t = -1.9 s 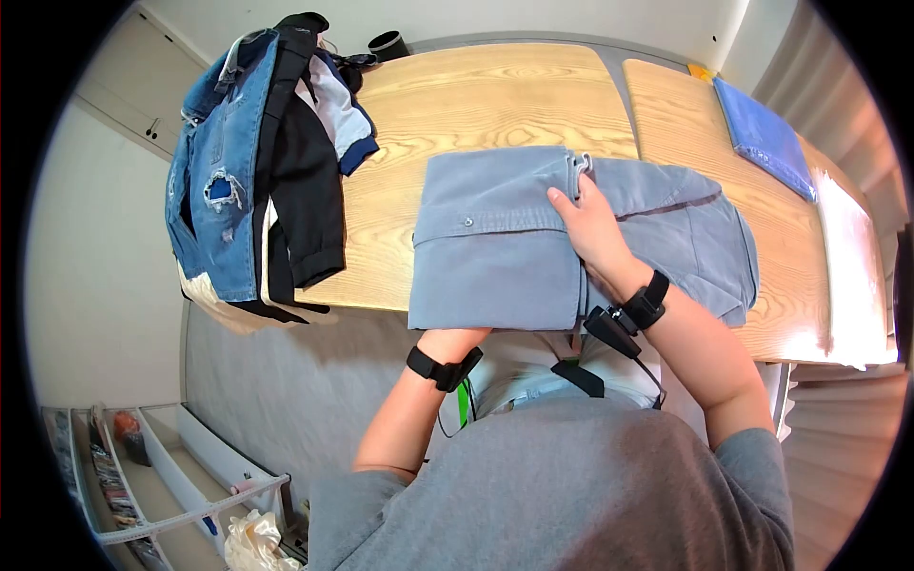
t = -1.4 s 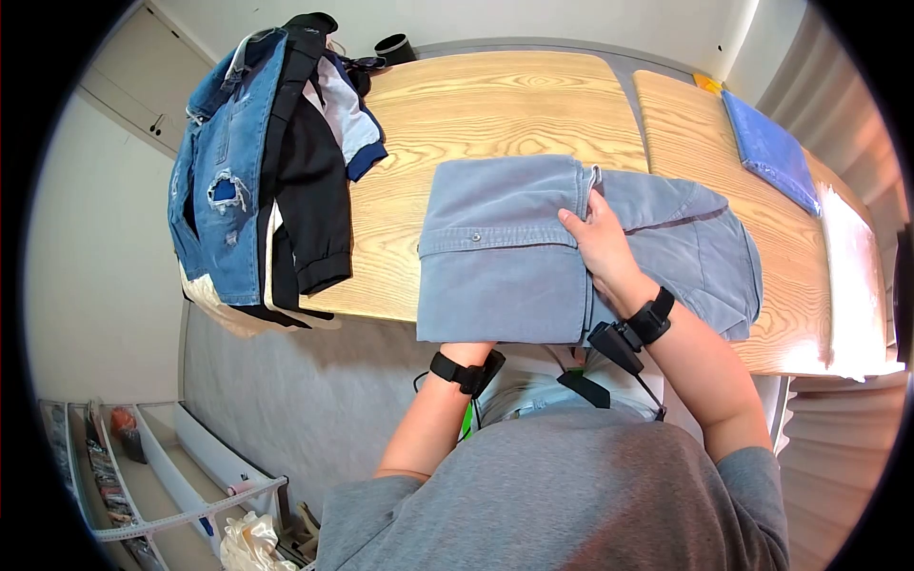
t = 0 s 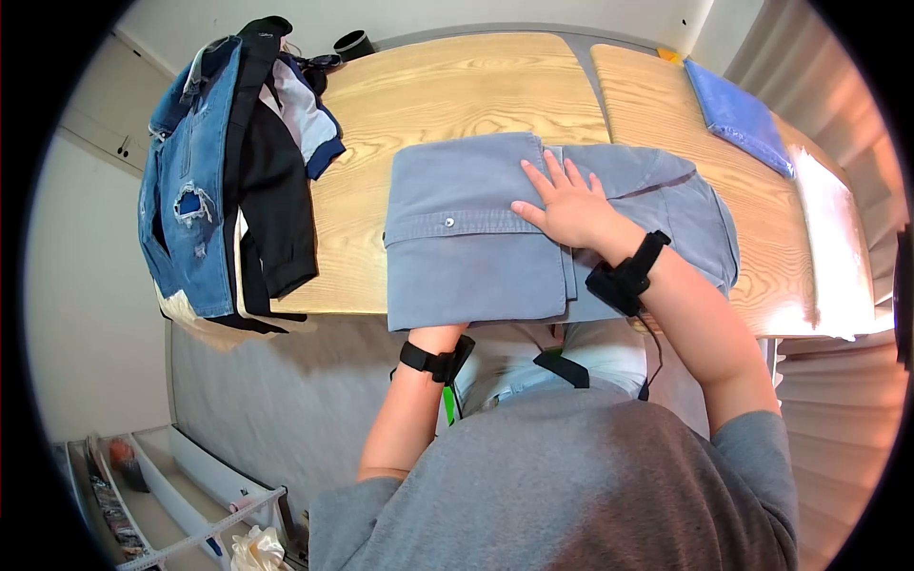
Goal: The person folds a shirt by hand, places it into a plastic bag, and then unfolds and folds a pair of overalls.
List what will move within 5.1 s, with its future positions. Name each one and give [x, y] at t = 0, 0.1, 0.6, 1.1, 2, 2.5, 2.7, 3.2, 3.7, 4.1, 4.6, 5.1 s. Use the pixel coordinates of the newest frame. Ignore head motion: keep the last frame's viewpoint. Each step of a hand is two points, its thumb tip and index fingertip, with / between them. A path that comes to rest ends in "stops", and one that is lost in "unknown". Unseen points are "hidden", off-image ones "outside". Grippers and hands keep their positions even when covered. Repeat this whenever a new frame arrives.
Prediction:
grey-blue collared shirt: [546, 233] [547, 233] [553, 227] [570, 229] [669, 222] [673, 231] [672, 231] [672, 234] [654, 228] [661, 229] [661, 232] [655, 223]
left hand: [480, 257]/[471, 232] [483, 256]/[473, 233] [402, 338]/[414, 343] [397, 221]/[409, 220] [682, 246]/[689, 210] [692, 246]/[685, 212] [690, 249]/[684, 212] [661, 288]/[680, 236] unknown
right hand: [515, 202]/[528, 161] [518, 204]/[532, 163] [501, 261]/[508, 211] [510, 259]/[519, 210] [653, 226]/[623, 208] [626, 319]/[618, 294] [636, 321]/[624, 301] [642, 305]/[633, 310] [738, 265]/[741, 270] [739, 275]/[745, 273] [694, 270]/[702, 238] [692, 267]/[700, 236]

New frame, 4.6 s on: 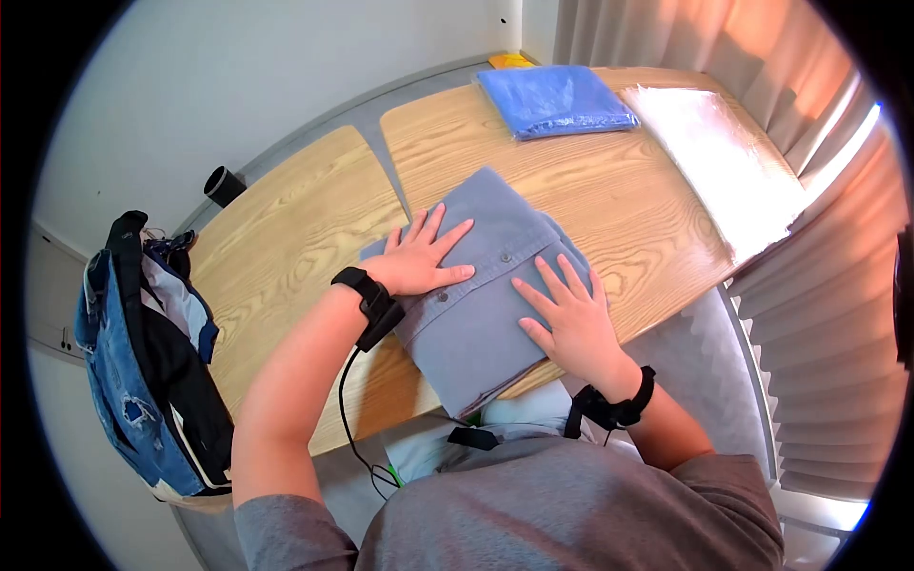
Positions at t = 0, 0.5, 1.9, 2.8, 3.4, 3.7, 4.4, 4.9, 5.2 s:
clear plastic bag: hidden hidden hidden hidden [721, 160] [720, 161] [639, 194] [420, 286] [384, 313]
left hand: [471, 270]/[464, 220] [364, 264]/[379, 272] [468, 384]/[476, 345] [465, 405]/[495, 371] [469, 407]/[486, 372] [467, 409]/[485, 373] [458, 412]/[474, 371] [311, 372]/[309, 328] [327, 357]/[318, 327]
right hand: [524, 318]/[521, 281] [522, 316]/[519, 279] [575, 269]/[573, 284] [622, 280]/[618, 237] [718, 181]/[726, 186] [722, 179]/[722, 183] [598, 162]/[589, 165] [339, 359]/[342, 355] [345, 355]/[344, 346]

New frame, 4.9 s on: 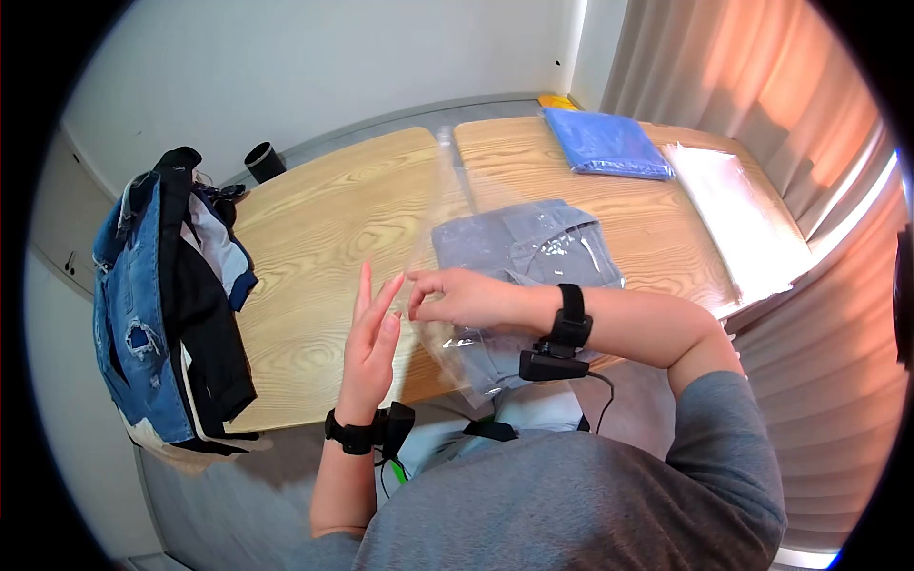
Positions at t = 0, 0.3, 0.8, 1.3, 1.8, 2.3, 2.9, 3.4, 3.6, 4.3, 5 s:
grey-blue collared shirt: [526, 278] [526, 278] [530, 296] [582, 302] [611, 315] [619, 319] [648, 290] [673, 259] [666, 260] [647, 291] [580, 301]
clear plastic bag: [486, 271] [444, 291] [392, 311] [389, 280] [399, 258] [399, 258] [399, 258] [399, 258] [399, 258] [399, 258] [394, 265]
left hand: [393, 312]/[397, 275] [390, 315]/[385, 287] [325, 343]/[309, 315] [328, 304]/[314, 272] [425, 305]/[418, 276] [564, 305]/[544, 312] [611, 296]/[596, 256] [636, 324]/[649, 262] [636, 342]/[658, 283] [461, 362]/[459, 314] [398, 365]/[387, 326]
right hand: [414, 311]/[413, 312] [420, 308]/[415, 305] [524, 234]/[525, 203] [638, 259]/[629, 255] [673, 303]/[663, 302] [680, 325]/[671, 303] [678, 336]/[678, 301] [659, 315]/[664, 292] [652, 304]/[662, 290] [666, 296]/[662, 283] [606, 329]/[609, 299]

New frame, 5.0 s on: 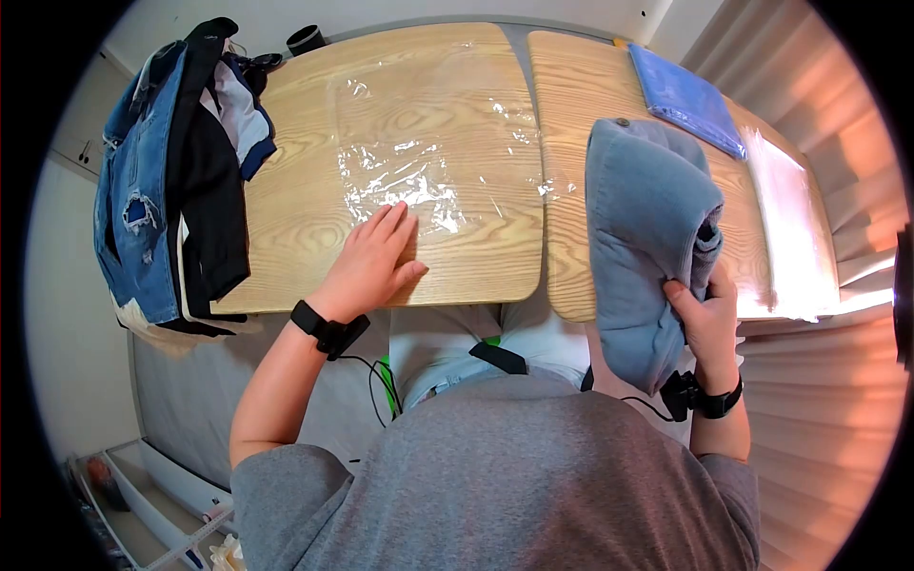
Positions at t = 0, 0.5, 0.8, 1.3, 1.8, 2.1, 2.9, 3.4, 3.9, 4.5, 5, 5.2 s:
grey-blue collared shirt: [651, 243] [547, 266] [547, 236] [550, 219] [516, 161] [484, 181] [491, 190] [458, 150] [444, 140] [448, 164] [471, 181] [478, 181]
clear plastic bag: [436, 150] [433, 118] [427, 122] [437, 115] [454, 119] [458, 127] [461, 161] [453, 158] [453, 154] [448, 182] [458, 207] [464, 208]
left hand: [416, 260]/[414, 214] [419, 216]/[447, 158] [413, 234]/[453, 166] [446, 243]/[484, 165] [475, 259]/[527, 198] [452, 266]/[489, 208] [429, 287]/[419, 300] [430, 280]/[418, 298] [440, 280]/[425, 300] [445, 155]/[437, 188] [469, 77]/[465, 80] [465, 76]/[460, 79]
right hand: [665, 284]/[675, 252] [583, 311]/[590, 281] [580, 277]/[586, 241] [550, 229]/[566, 203] [514, 158]/[531, 139] [502, 150]/[525, 148] [488, 285]/[462, 231] [447, 231]/[418, 180] [446, 184]/[458, 134] [505, 139]/[523, 140] [523, 174]/[539, 151] [533, 173]/[551, 157]

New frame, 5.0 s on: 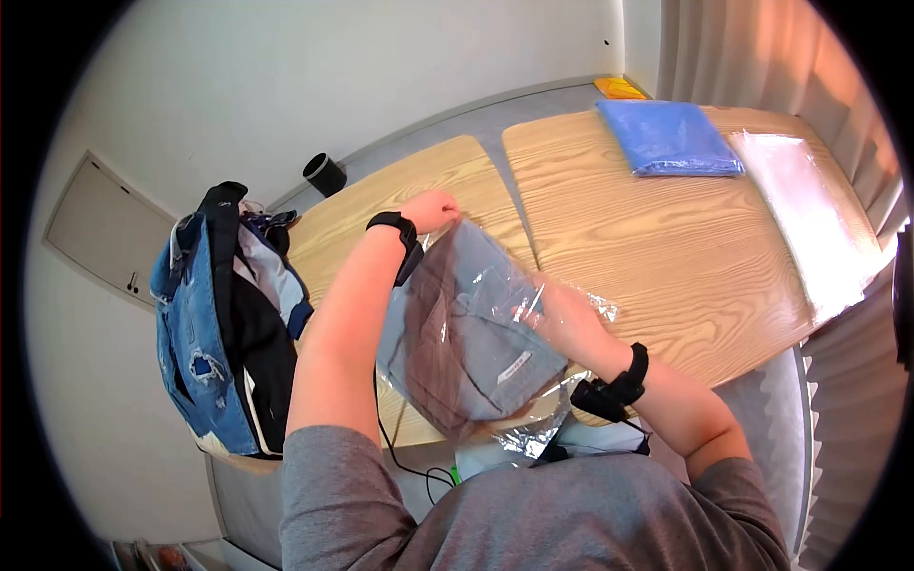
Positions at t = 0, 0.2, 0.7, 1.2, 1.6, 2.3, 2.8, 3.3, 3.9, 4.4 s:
grey-blue collared shirt: [474, 328] [480, 327] [511, 317] [576, 318] [541, 331] [484, 328] [475, 302] stops
clear plastic bag: [483, 335] [488, 334] [477, 313] [458, 312] [423, 290] [405, 290] [375, 282] [366, 298] [373, 293] [375, 288]
left hand: [454, 213]/[454, 214] [452, 211]/[449, 214] [415, 212]/[413, 217] [392, 215]/[389, 218] [401, 287]/[403, 269] [526, 380]/[505, 348] [520, 382]/[499, 351] [437, 383]/[428, 385] [428, 360]/[426, 362] [430, 359]/[427, 363]
right hand: [517, 309]/[529, 279] [527, 305]/[542, 280] [578, 298]/[594, 280] [648, 320]/[651, 310] [606, 339]/[587, 331] [536, 340]/[521, 331] [509, 326]/[503, 317] [529, 319]/[524, 310] [531, 314]/[526, 305] [531, 312]/[525, 306]

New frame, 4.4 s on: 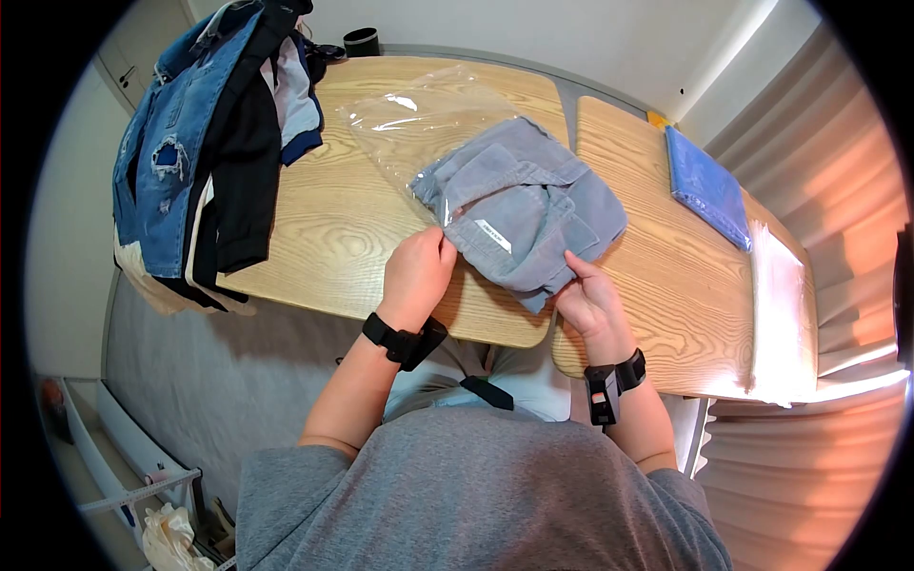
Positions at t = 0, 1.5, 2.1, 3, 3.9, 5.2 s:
grey-blue collared shirt: [520, 208] [465, 223] [440, 182] [426, 140] [440, 160] [465, 201]
clear plastic bag: [431, 143] [428, 174] [427, 166] [431, 176] [447, 208] [465, 242]
left hand: [449, 239]/[439, 242] [487, 300]/[486, 279] [494, 293]/[459, 253] [473, 326]/[458, 284] [358, 199]/[355, 218] [394, 272]/[390, 281]
right hand: [567, 244]/[553, 238] [492, 259]/[478, 269] [468, 213]/[459, 219] [442, 169]/[446, 170] [525, 172]/[529, 189] [534, 267]/[533, 264]

